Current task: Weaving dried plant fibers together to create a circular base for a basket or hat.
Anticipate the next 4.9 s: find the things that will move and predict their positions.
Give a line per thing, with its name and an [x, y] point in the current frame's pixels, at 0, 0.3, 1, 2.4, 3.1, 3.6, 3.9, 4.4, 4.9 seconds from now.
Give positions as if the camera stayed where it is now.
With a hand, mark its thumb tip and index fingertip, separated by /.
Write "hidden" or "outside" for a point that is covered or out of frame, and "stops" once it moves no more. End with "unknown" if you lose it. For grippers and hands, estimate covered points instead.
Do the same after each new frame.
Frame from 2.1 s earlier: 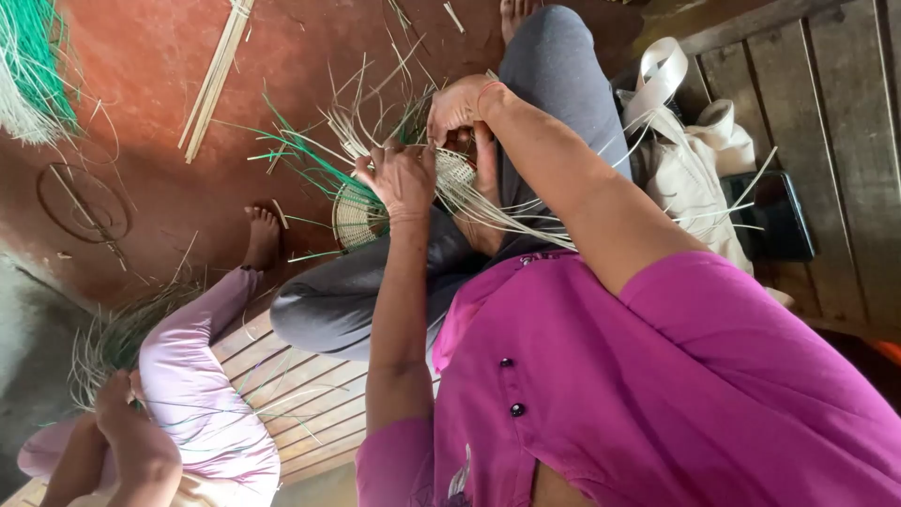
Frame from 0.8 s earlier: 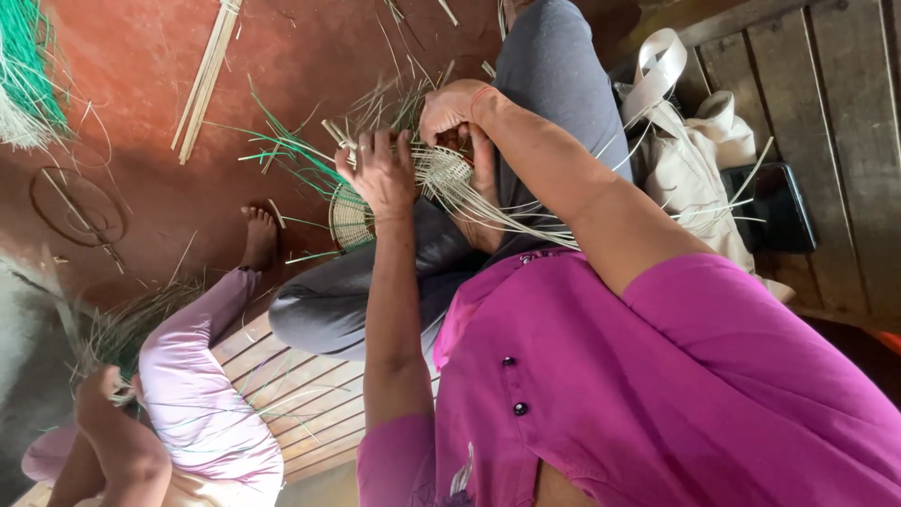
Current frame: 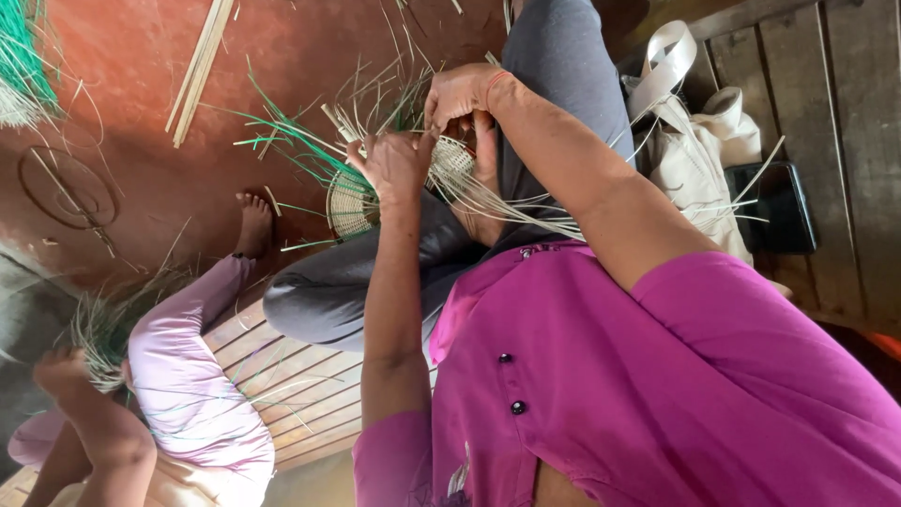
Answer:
left hand: [432, 130]/[416, 153] [430, 136]/[424, 143] [430, 108]/[432, 117] [418, 104]/[411, 130] [428, 118]/[426, 109] [416, 101]/[416, 136] [399, 118]/[398, 120] [289, 189]/[287, 185] [410, 141]/[401, 145]

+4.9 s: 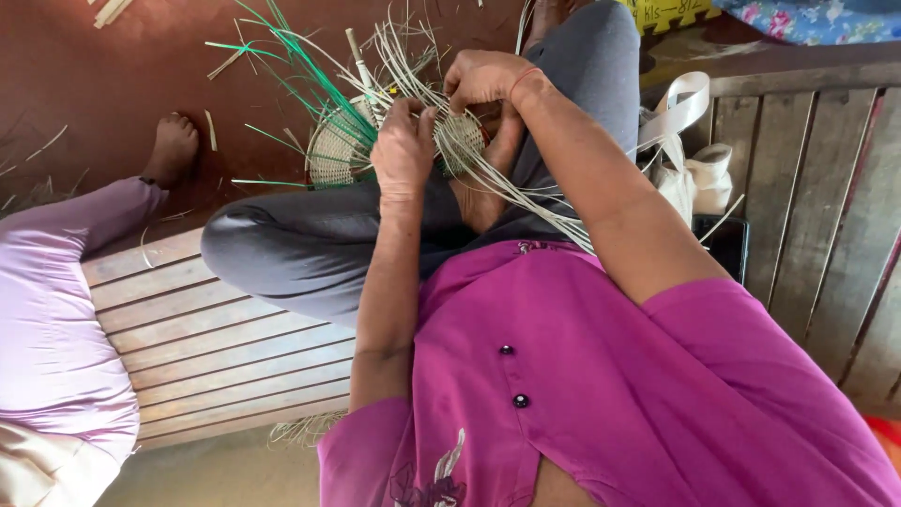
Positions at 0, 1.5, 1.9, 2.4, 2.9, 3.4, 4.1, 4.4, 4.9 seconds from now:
small round woven base with long pale fiber strands: [456, 135] [459, 135] [458, 134] [468, 138] [430, 180] [464, 136] stops
left hand: [431, 112]/[419, 113] [430, 143]/[428, 141] [430, 146]/[429, 145] [433, 144]/[428, 148] [382, 170]/[382, 164] [413, 131]/[411, 130] [448, 199]/[448, 196] [350, 220]/[348, 213] [242, 202]/[245, 201]
right hand: [459, 112]/[452, 107] [454, 129]/[439, 108] [442, 134]/[451, 106] [443, 134]/[444, 114] [409, 182]/[405, 163] [443, 131]/[437, 97] [450, 102]/[446, 98] [455, 97]/[450, 101] [458, 99]/[466, 112]

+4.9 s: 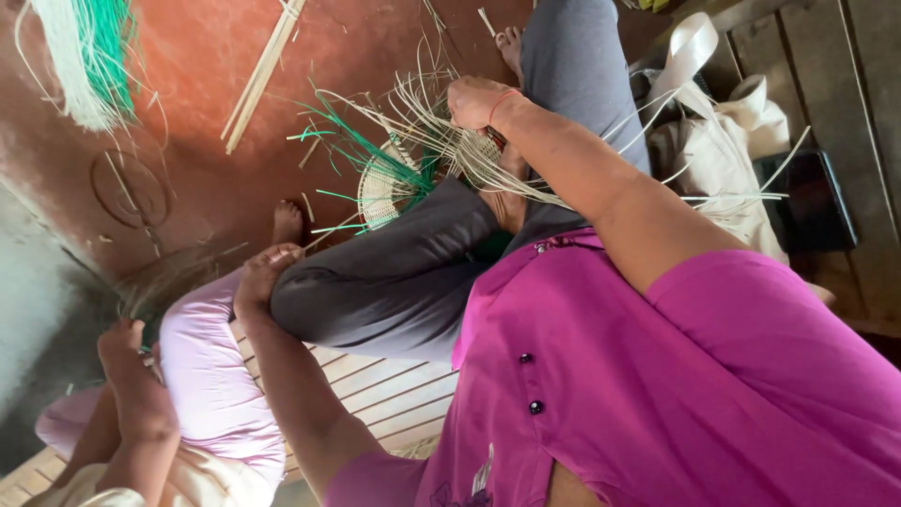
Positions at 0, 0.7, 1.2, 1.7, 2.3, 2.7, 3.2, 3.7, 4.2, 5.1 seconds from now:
small round woven base with long pale fiber strands: [472, 152] [477, 154] [485, 158] [401, 194] [463, 169] [475, 156] stops
left hand: [295, 254]/[299, 252] [119, 336]/[151, 334] [106, 343]/[120, 333] [357, 214]/[353, 210] [454, 157]/[436, 146] [455, 154]/[445, 149] [464, 160]/[455, 153] [476, 148]/[451, 134] [457, 149]/[441, 131] [458, 142]/[443, 126]
right hand: [459, 122]/[469, 133] [467, 120]/[465, 129] [473, 116]/[474, 124] [390, 153]/[401, 151] [494, 115]/[450, 164] [472, 132]/[463, 129] [460, 154]/[470, 144] [448, 141]/[440, 137] [467, 136]/[464, 136] [453, 132]/[456, 125]

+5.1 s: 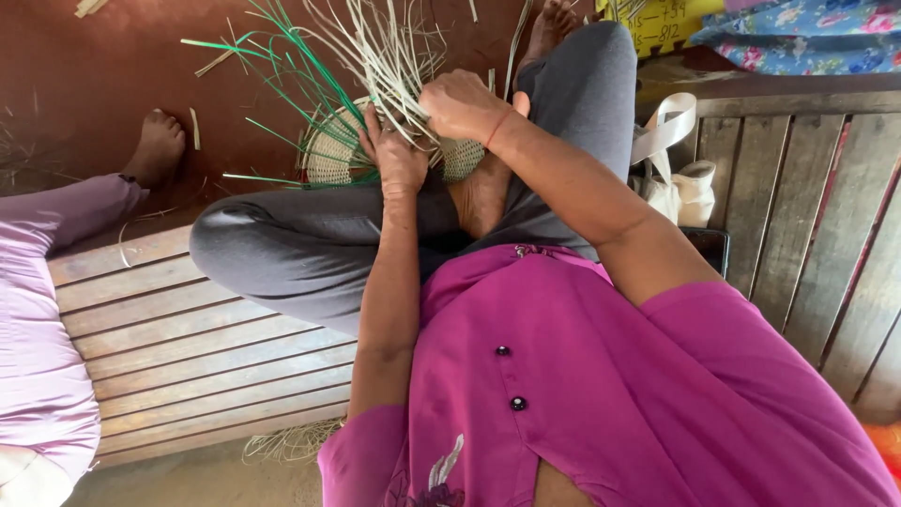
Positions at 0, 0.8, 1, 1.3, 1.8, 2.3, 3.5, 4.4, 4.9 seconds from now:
small round woven base with long pale fiber strands: [452, 148] [450, 149] [451, 150] [446, 152] [442, 154] [440, 160] stops
left hand: [428, 130]/[416, 110] [430, 130]/[411, 111] [422, 134]/[410, 111] [434, 136]/[416, 123] [410, 147]/[402, 143] [411, 152]/[408, 162] [412, 151]/[402, 146] [412, 145]/[402, 136] [416, 144]/[397, 129]
right hand: [436, 119]/[441, 113] [435, 126]/[442, 114] [439, 130]/[442, 123] [435, 123]/[437, 112] [434, 123]/[438, 125] [431, 135]/[426, 130] [430, 138]/[427, 134] [430, 127]/[432, 129] [440, 128]/[434, 121]

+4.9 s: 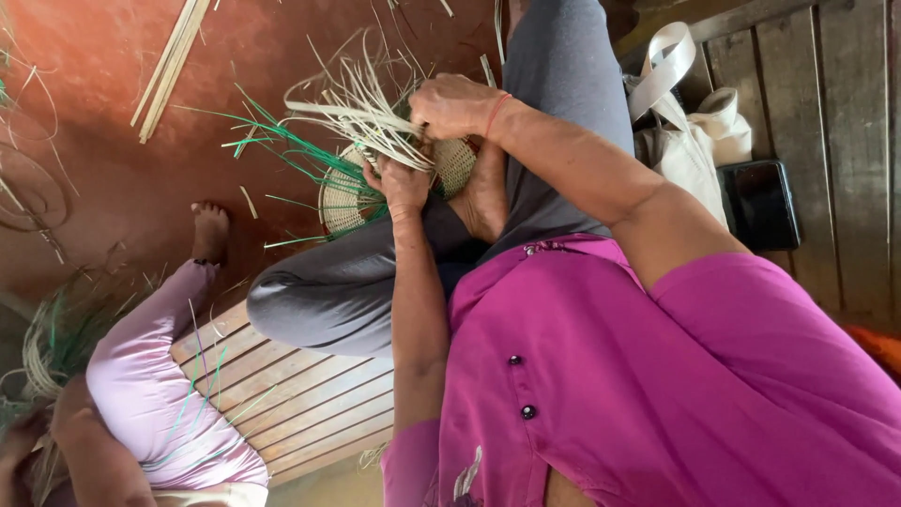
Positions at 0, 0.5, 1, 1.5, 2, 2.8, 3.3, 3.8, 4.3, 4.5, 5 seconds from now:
left hand: [425, 151]/[405, 140] [418, 152]/[409, 146] [410, 144]/[403, 145] [421, 145]/[404, 135] [426, 142]/[411, 144] [424, 147]/[416, 156] [426, 151]/[417, 146] [415, 144]/[414, 145] [428, 142]/[419, 141] [426, 140]/[421, 144] [420, 138]/[413, 130]
right hand: [432, 136]/[425, 131] [427, 132]/[429, 136] [434, 146]/[431, 141] [409, 117]/[411, 116] [434, 125]/[424, 127] [442, 132]/[426, 122] [428, 126]/[424, 124] [415, 116]/[416, 119] [439, 121]/[431, 124] [415, 115]/[420, 118] [426, 118]/[423, 119]

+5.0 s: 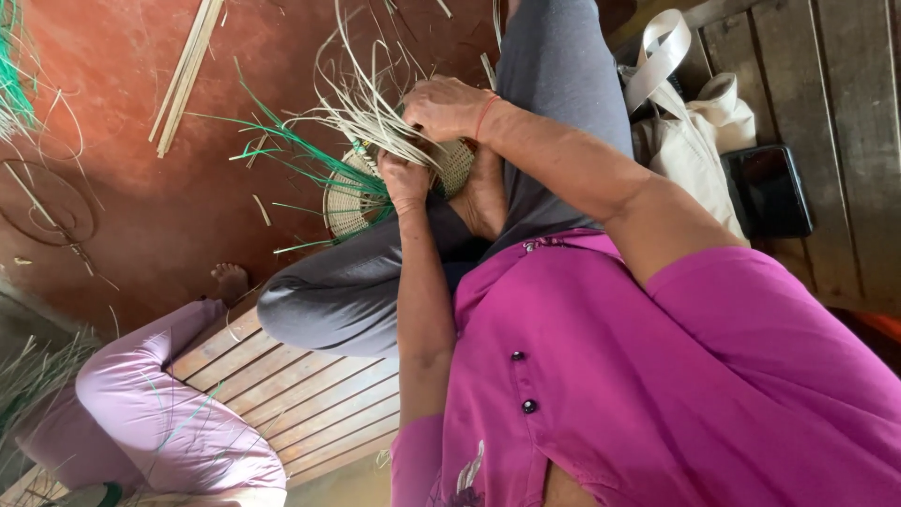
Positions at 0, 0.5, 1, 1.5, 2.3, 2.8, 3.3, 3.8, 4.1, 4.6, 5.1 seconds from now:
small round woven base with long pale fiber strands: [443, 165] [443, 161] [446, 156] [447, 155] [452, 155] [451, 158] [427, 179] [424, 179] [432, 168] [421, 171] [427, 165]
left hand: [419, 147]/[412, 139] [425, 143]/[420, 144] [420, 143]/[422, 146] [426, 132]/[427, 135] [435, 133]/[433, 132] [435, 124]/[413, 115] [330, 134]/[335, 123] [186, 166]/[163, 185] [402, 136]/[391, 119] [388, 125]/[389, 119] [373, 121]/[373, 107]
right hand: [423, 127]/[421, 128] [410, 117]/[414, 120] [427, 124]/[420, 123] [403, 117]/[399, 115] [407, 113]/[400, 113] [400, 182]/[423, 151] [445, 193]/[448, 218] [552, 217]/[561, 218] [429, 127]/[454, 120] [360, 64]/[346, 90] [411, 130]/[403, 126]

